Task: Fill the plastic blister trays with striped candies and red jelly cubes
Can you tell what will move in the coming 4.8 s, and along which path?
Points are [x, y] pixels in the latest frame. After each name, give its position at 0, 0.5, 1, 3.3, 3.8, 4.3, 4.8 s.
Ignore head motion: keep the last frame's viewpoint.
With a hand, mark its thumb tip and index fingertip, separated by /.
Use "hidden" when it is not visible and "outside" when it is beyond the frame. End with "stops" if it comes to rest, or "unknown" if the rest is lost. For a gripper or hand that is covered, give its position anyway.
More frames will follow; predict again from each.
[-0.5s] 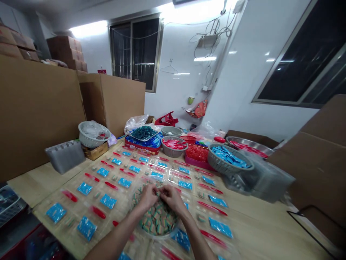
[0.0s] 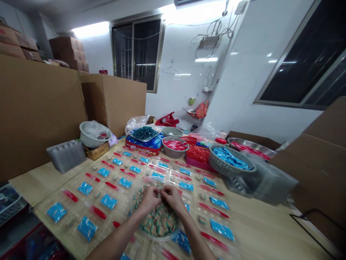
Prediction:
right hand: [162, 193]/[162, 195] [161, 194]/[160, 196] [161, 193]/[160, 196] [160, 202]/[155, 200] [160, 201]/[154, 199] [160, 202]/[156, 202] [160, 201]/[156, 202]

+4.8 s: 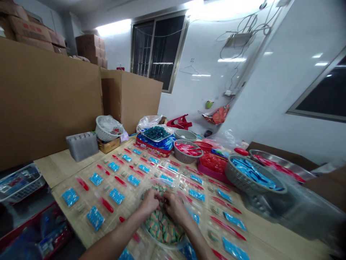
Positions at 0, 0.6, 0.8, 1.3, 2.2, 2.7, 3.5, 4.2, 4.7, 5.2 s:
green-striped tan candy: hidden hidden hidden hidden [152, 193] [108, 180] [82, 167] [81, 170] [85, 169] [85, 173]
right hand: [169, 206]/[164, 206] [170, 208]/[165, 206] [170, 207]/[165, 205] [169, 205]/[164, 203] [156, 192]/[158, 192] [118, 181]/[121, 181] [90, 168]/[91, 167] [91, 170]/[90, 169] [92, 169]/[91, 170] [129, 183]/[127, 183]

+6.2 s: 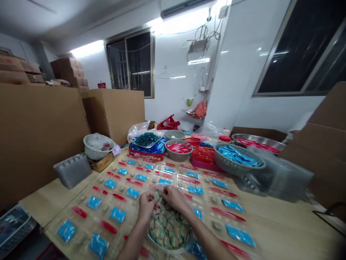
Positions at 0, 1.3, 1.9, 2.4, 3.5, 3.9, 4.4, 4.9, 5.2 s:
green-striped tan candy: hidden [154, 198] [152, 197] [156, 199] [155, 197] [156, 199] [154, 198] [128, 204] [82, 204]
left hand: [159, 198]/[156, 200] [158, 197]/[157, 197] [155, 196]/[154, 196] [159, 201]/[157, 199] [154, 201]/[156, 198] [157, 204]/[159, 198] [156, 201]/[159, 194] [135, 202]/[132, 198] [73, 221]/[75, 221]
right hand: [164, 195]/[163, 197] [160, 199]/[158, 200] [164, 205]/[161, 208] [159, 200]/[159, 203] [162, 203]/[158, 204] [161, 201]/[160, 202] [159, 199]/[158, 198] unknown

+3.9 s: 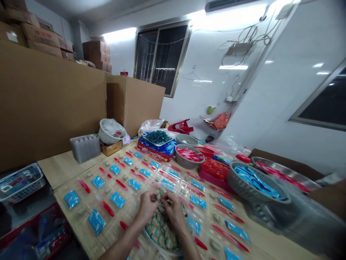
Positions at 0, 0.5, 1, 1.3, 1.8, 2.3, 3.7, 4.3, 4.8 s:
green-striped tan candy: [159, 196] [158, 195] [134, 192] [93, 179] [59, 185] [60, 185] [64, 187] stops
left hand: [157, 201]/[161, 196] [158, 198]/[162, 193] [139, 193]/[136, 188] [81, 192]/[82, 192] [51, 186]/[53, 185] [57, 182]/[58, 183] [142, 195]/[144, 195] [150, 197]/[153, 198] [153, 201]/[155, 203]

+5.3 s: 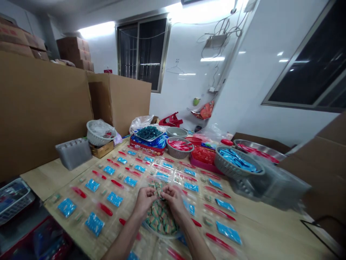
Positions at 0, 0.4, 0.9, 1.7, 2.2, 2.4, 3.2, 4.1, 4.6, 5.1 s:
left hand: [159, 197]/[159, 196] [159, 196]/[160, 195] [159, 197]/[156, 195] [158, 194]/[157, 195] [152, 188]/[153, 185] [148, 185]/[150, 184] [156, 194]/[157, 192] [158, 195]/[158, 195] [160, 196]/[159, 194] [162, 195]/[160, 194]
right hand: [161, 192]/[163, 192] [157, 196]/[159, 195] [161, 191]/[161, 188] [165, 190]/[165, 187] [159, 196]/[159, 194] [158, 207]/[152, 200] [158, 193]/[158, 190] [160, 199]/[153, 188] [160, 199]/[152, 192] [160, 198]/[157, 193]

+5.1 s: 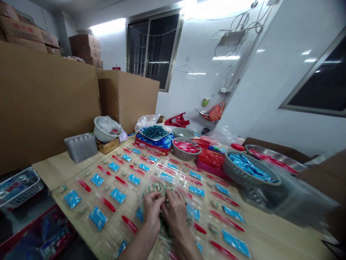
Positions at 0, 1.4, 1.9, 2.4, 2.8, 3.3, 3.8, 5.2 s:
green-striped tan candy: [164, 196] [118, 224] [109, 229] [111, 233] [108, 235] [107, 238] [111, 236] [111, 236]
left hand: [166, 197]/[164, 195] [96, 230]/[97, 227] [96, 243]/[105, 234] [97, 245]/[107, 237] [98, 244]/[108, 238] [97, 243]/[107, 237] [98, 242]/[107, 237] [153, 204]/[157, 205]
right hand: [164, 200]/[161, 194] [114, 231]/[112, 227] [111, 234]/[108, 238] [113, 233]/[109, 237] [110, 237]/[107, 243] [109, 236]/[107, 240] [114, 228]/[111, 231] [162, 210]/[159, 208]

